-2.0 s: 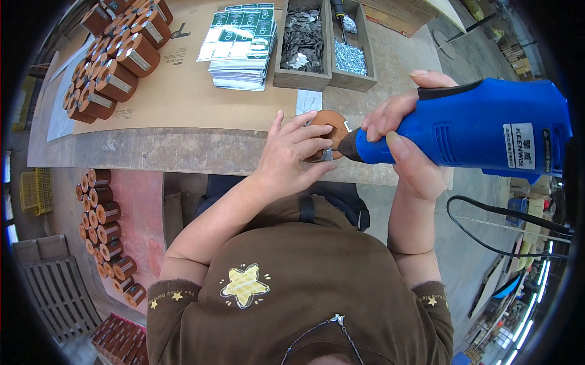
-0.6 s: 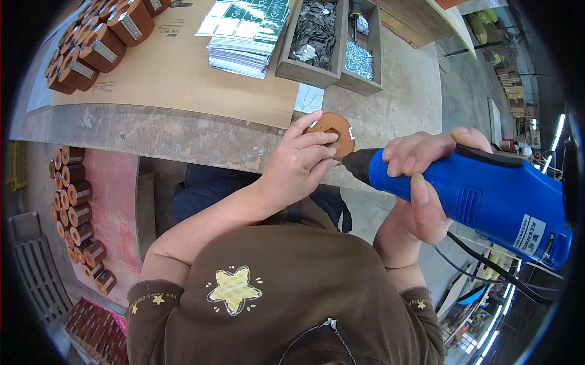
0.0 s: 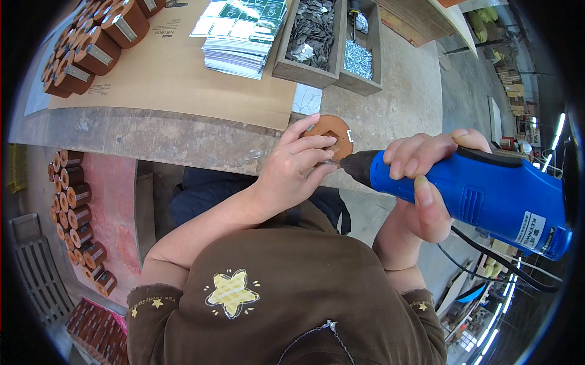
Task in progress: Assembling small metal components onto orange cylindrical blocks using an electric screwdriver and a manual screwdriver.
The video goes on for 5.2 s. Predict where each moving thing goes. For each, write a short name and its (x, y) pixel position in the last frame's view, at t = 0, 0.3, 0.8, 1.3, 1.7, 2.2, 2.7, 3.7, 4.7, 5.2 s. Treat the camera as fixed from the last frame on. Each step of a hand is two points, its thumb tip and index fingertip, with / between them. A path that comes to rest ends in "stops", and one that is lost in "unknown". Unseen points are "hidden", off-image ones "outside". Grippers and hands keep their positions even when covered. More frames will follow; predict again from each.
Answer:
blue electric screwdriver: (468, 192) (468, 188) (462, 189) (482, 213) (478, 215) (474, 208) (476, 208) (390, 110) stops
black and yellow manual screwdriver: (355, 9) (355, 9) (355, 9) (355, 9) (355, 9) (355, 9) (355, 9) (355, 9) (496, 78) (435, 171)
left hand: (326, 166)/(330, 156) (326, 167)/(330, 156) (323, 168)/(329, 156) (321, 169)/(328, 153) (318, 168)/(327, 152) (315, 167)/(326, 153) (313, 170)/(325, 152) (309, 170)/(327, 154) (310, 165)/(322, 149) (322, 174)/(329, 148)
right hand: (421, 182)/(466, 128) (419, 179)/(463, 126) (403, 179)/(450, 122) (482, 221)/(515, 167) (470, 221)/(501, 167) (466, 213)/(495, 160) (465, 210)/(496, 158) (391, 67)/(396, 66) (541, 84)/(532, 65) (471, 165)/(476, 158)

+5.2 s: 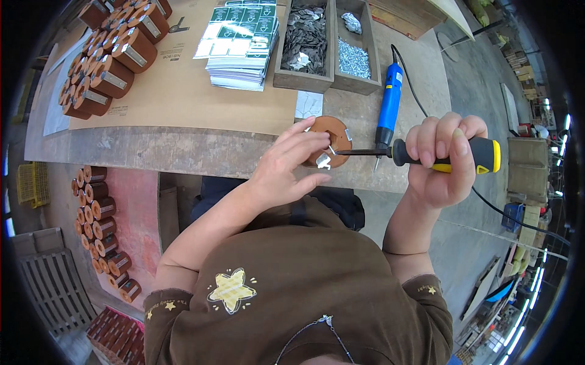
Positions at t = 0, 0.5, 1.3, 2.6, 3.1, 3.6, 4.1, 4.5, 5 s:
black and yellow manual screwdriver: (425, 153) (450, 145) (435, 179) (391, 161) (395, 151) (390, 154) (428, 162) (434, 171) (433, 169)
left hand: (323, 172)/(327, 146) (346, 128)/(345, 118) (318, 160)/(333, 137) (310, 169)/(321, 142) (313, 170)/(321, 148) (314, 169)/(323, 151) (316, 169)/(323, 152) (318, 172)/(321, 154) (322, 169)/(320, 152)
right hand: (459, 140)/(465, 132) (501, 145)/(503, 141) (476, 186)/(482, 170) (420, 208)/(453, 119) (441, 129)/(440, 126) (420, 160)/(436, 145) (490, 174)/(486, 172) (496, 174)/(498, 171) (491, 168)/(492, 168)

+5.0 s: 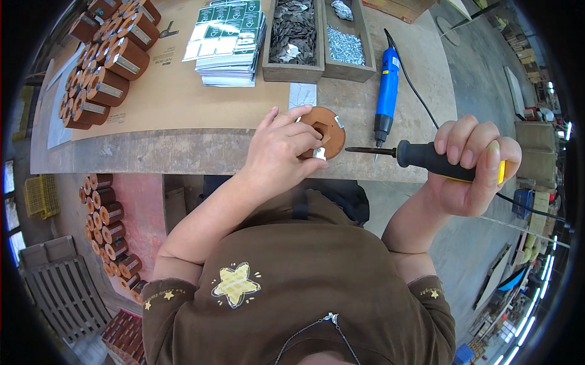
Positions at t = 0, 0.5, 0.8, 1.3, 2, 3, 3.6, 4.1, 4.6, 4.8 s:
blue electric screwdriver: (387, 94) (387, 94) (387, 94) (387, 94) (387, 94) (387, 94) (387, 94) (387, 94) (392, 94) (425, 102)
black and yellow manual screwdriver: (430, 159) (426, 157) (424, 156) (421, 151) (419, 150) (435, 88) outside outside stops
left hand: (318, 163)/(315, 146) (313, 159)/(317, 143) (316, 161)/(317, 148) (316, 163)/(318, 148) (311, 163)/(317, 147) (317, 136)/(316, 129) (245, 157)/(246, 155) (251, 155)/(245, 164) (259, 143)/(259, 132) (275, 110)/(275, 101)
right hand: (496, 155)/(497, 155) (490, 150)/(492, 150) (485, 147)/(489, 147) (478, 138)/(483, 139) (475, 135)/(481, 137) (498, 58)/(493, 58) outside (382, 31)/(384, 30) (383, 90)/(400, 84) (415, 96)/(411, 85)

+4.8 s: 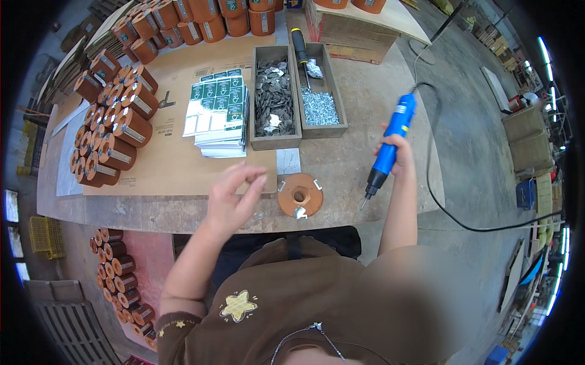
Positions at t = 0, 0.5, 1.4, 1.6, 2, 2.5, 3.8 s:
blue electric screwdriver: (391, 146) (458, 200) (482, 216) (470, 210) (438, 220) (431, 248) (400, 255)
small silver screw: hidden hidden hidden (324, 133) (308, 169) (311, 194) (319, 233)
left hand: (262, 181)/(262, 173) (317, 112)/(321, 109) (320, 110)/(320, 110) (322, 133)/(323, 134) (300, 168)/(307, 171) (300, 191)/(306, 197) (315, 232)/(317, 237)
right hand: (386, 139)/(383, 128) (480, 197)/(472, 161) (513, 229)/(521, 184) (508, 229)/(520, 183) (486, 226)/(500, 168) (475, 271)/(514, 201) (439, 270)/(468, 208)

